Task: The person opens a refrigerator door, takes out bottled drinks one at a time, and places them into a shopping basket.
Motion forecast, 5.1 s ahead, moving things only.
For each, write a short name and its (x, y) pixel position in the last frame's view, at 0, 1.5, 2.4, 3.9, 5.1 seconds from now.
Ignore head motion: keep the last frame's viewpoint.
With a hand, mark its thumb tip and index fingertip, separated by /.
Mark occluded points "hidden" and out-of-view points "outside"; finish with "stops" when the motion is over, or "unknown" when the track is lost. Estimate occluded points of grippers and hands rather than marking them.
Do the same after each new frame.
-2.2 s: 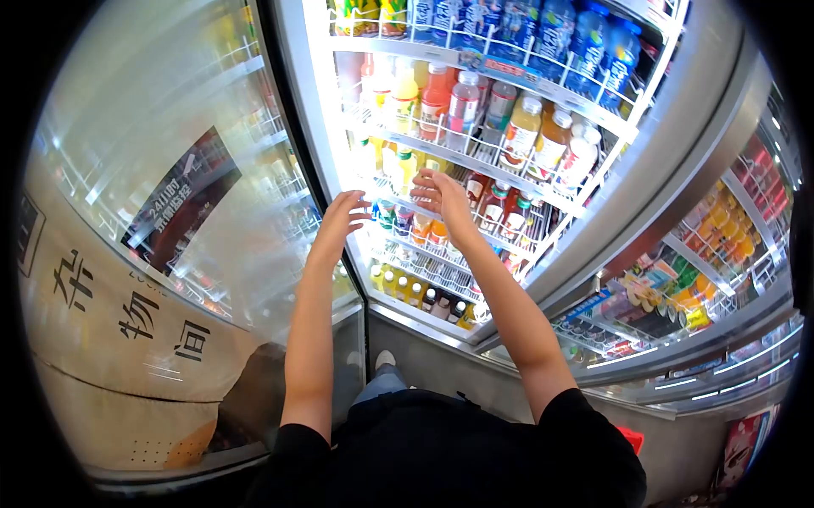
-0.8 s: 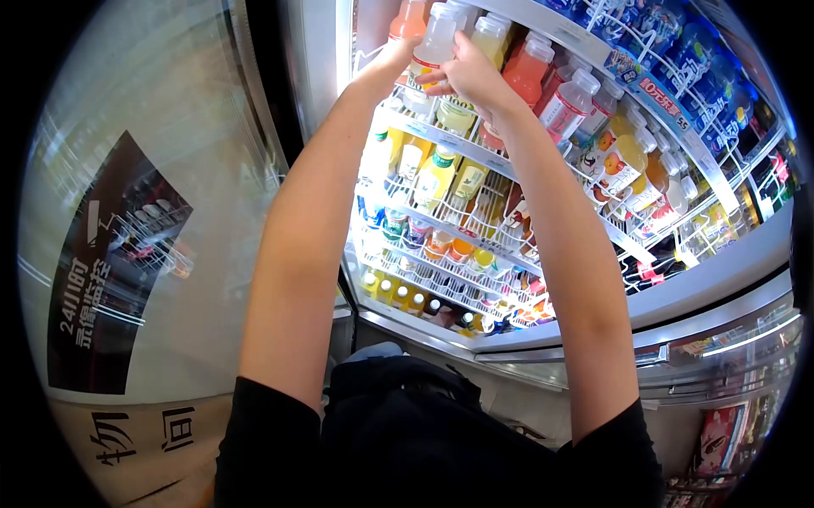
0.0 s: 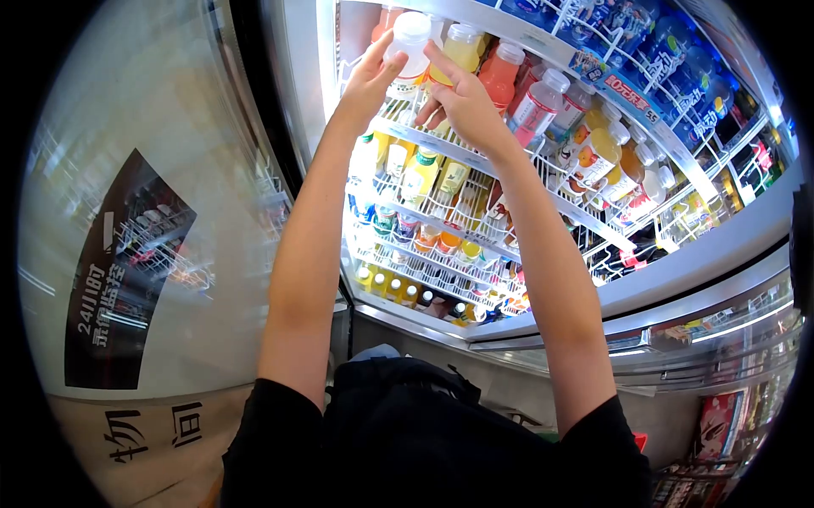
cloudy white C100 drink bottle: (407, 57) (602, 339) (626, 428) outside (580, 505)
left hand: (406, 53)/(403, 32) (628, 325)/(626, 298) (601, 466)/(611, 429) outside outside/(574, 501)
right hand: (433, 89)/(426, 49) (600, 382)/(616, 329) (615, 465)/(633, 432) outside outside

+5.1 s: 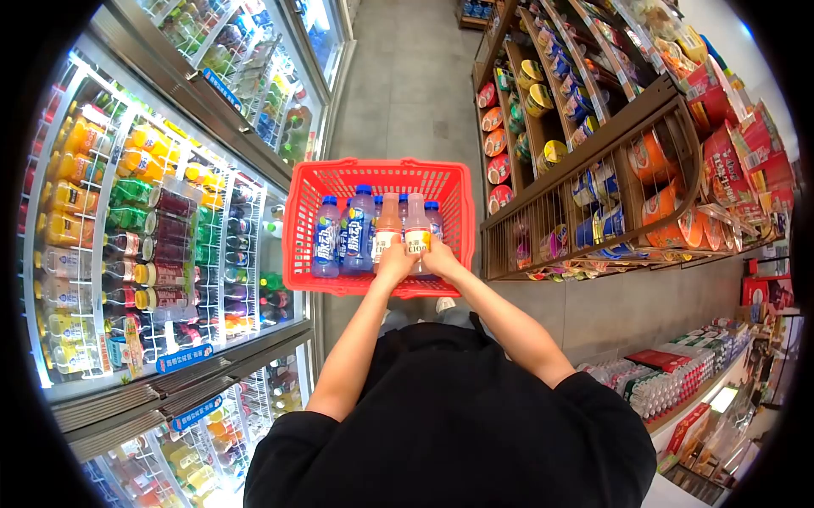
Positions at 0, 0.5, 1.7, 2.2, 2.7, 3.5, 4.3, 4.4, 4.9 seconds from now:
glass refrigerator door: (203, 457) (203, 457) (168, 507) (169, 507) (188, 507) outside outside outside outside
left hand: (418, 256)/(408, 250) (389, 240)/(386, 232) (163, 429)/(173, 422) (157, 421)/(178, 426) (175, 427)/(193, 422) outside outside outside outside
right hand: (421, 251)/(425, 236) (429, 226)/(425, 217) (184, 399)/(187, 404) (186, 410)/(189, 414) (199, 416)/(204, 419) outside/(271, 500) outside outside outside

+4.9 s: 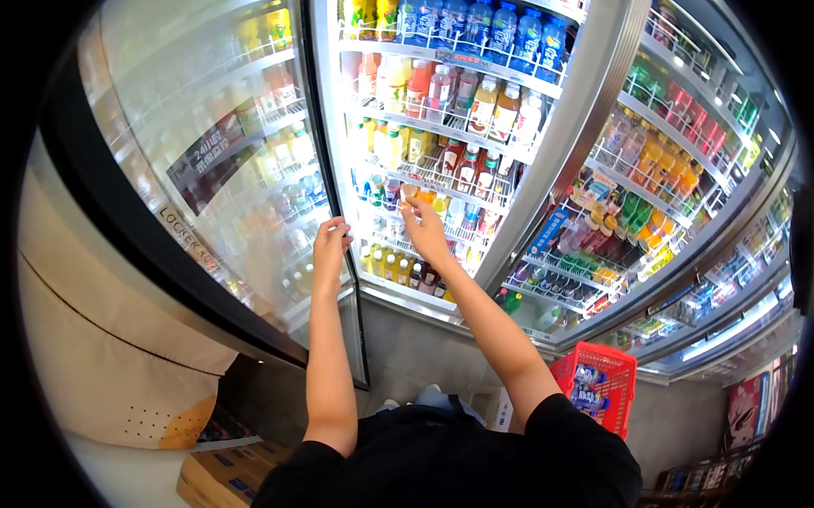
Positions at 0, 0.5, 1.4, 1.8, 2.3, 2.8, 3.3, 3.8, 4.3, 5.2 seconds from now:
yellow-green C100 drink bottle: (397, 84) (397, 84) (397, 84) (397, 84) (395, 85) (391, 82) (390, 74) (430, 100) (498, 145) (565, 251)
left hand: (343, 226)/(342, 218) (410, 149)/(410, 145) (378, 108)/(379, 109) (376, 86)/(382, 86) (375, 72)/(383, 76) (381, 82)/(384, 82) (376, 71)/(384, 73) (412, 97)/(424, 100) (479, 139)/(491, 140) (548, 249)/(554, 241)
right hand: (405, 212)/(409, 202) (460, 167)/(454, 161) (430, 102)/(422, 104) (408, 94)/(407, 89) (397, 94)/(401, 85) (398, 94)/(401, 79) (399, 93)/(404, 68) (429, 120)/(447, 89) (495, 169)/(519, 137) (550, 268)/(578, 256)

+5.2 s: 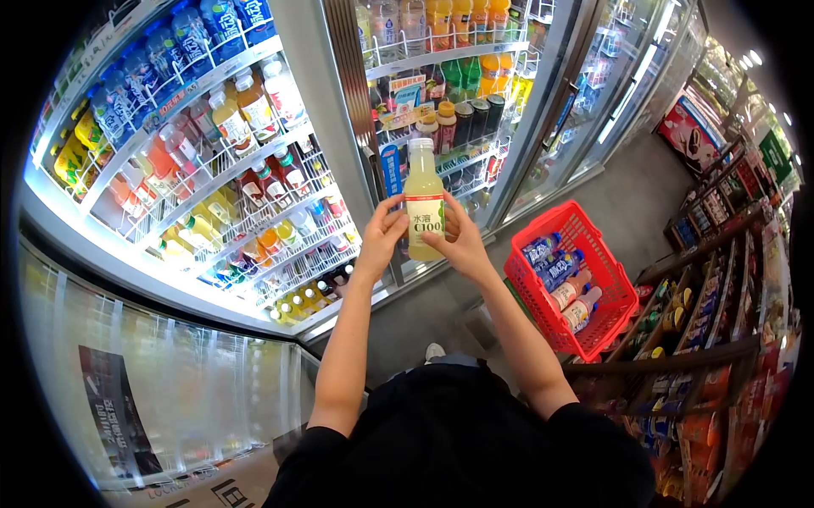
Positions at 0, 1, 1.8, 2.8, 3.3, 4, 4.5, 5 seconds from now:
glass refrigerator door: (165, 387) (165, 387) (165, 387) (165, 387) (165, 387) (165, 387) (165, 387) (202, 184)
yellow-green C100 drink bottle: (424, 203) (523, 275) (592, 285) (594, 318) stops
left hand: (404, 216)/(404, 198) (508, 285)/(511, 269) (591, 300)/(592, 281) (591, 323)/(589, 315) (601, 293)/(602, 291) (522, 240)/(524, 236) (365, 196)/(350, 191) (344, 151)/(362, 174)
right hand: (424, 238)/(442, 192) (536, 303)/(542, 274) (597, 299)/(603, 284) (599, 324)/(608, 321) (620, 305)/(617, 304) (560, 242)/(551, 234) (432, 190)/(422, 186) (387, 171)/(377, 170)

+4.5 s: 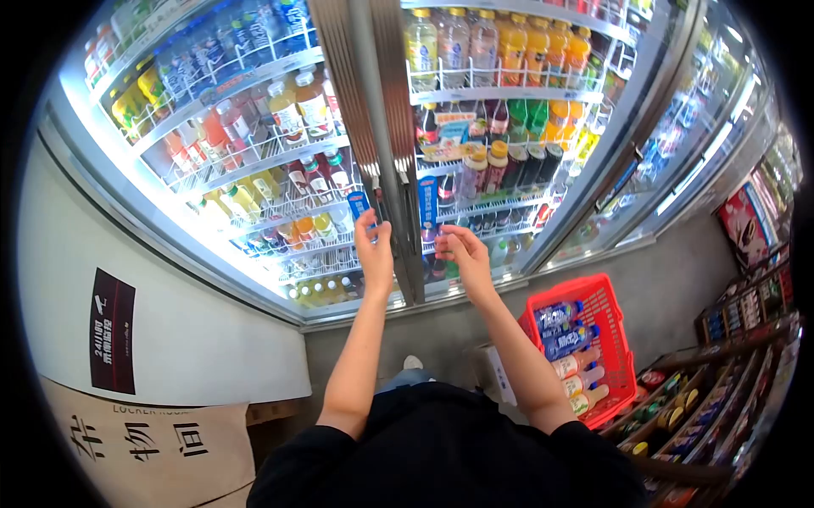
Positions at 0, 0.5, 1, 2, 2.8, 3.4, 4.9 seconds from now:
glass refrigerator door: (248, 178) (256, 167) (263, 166) (253, 243) (201, 284) (129, 323) (129, 323)
left hand: (385, 224)/(374, 214) (378, 174)/(391, 200) (376, 181)/(380, 207) (337, 382)/(349, 391) (334, 464)/(311, 433) (262, 358)/(248, 334) (199, 188)/(200, 177)
right hand: (451, 236)/(443, 228) (412, 205)/(404, 200) (421, 237)/(411, 232) (375, 352)/(372, 344) (327, 450)/(324, 447) (297, 382)/(295, 383) (246, 170)/(243, 169)

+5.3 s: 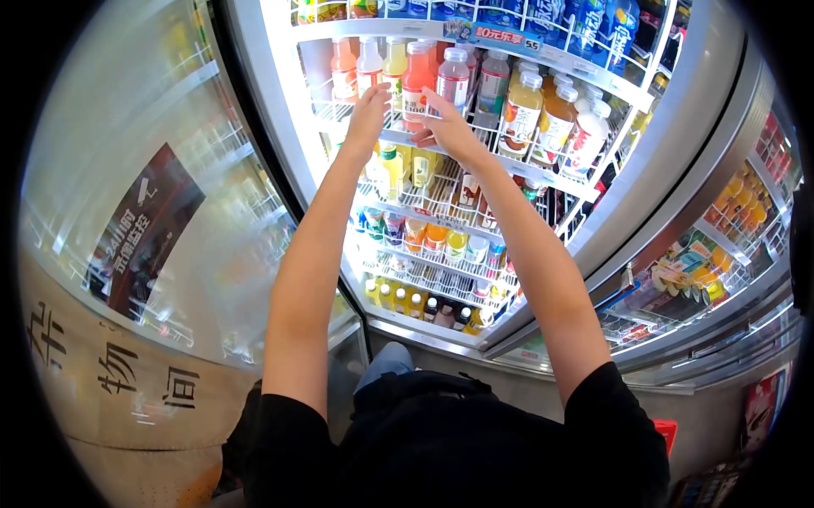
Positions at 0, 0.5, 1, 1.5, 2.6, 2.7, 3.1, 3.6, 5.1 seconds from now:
pink-red C100 drink bottle: (417, 86) (418, 89) (418, 85) (407, 78) (585, 233) (600, 253) (615, 330) (577, 415) (652, 477)
left hand: (385, 92)/(390, 85) (401, 75)/(404, 82) (406, 74)/(412, 72) (385, 82)/(386, 70) (548, 244)/(556, 216) (573, 266)/(576, 234) (595, 348)/(588, 302) (553, 424)/(560, 388) (644, 475)/(650, 465)
right hand: (422, 117)/(426, 93) (411, 110)/(425, 90) (418, 126)/(425, 95) (420, 143)/(431, 87) (579, 319)/(608, 237) (590, 337)/(622, 256) (603, 392)/(640, 327) (558, 465)/(597, 409) (639, 492)/(654, 482)

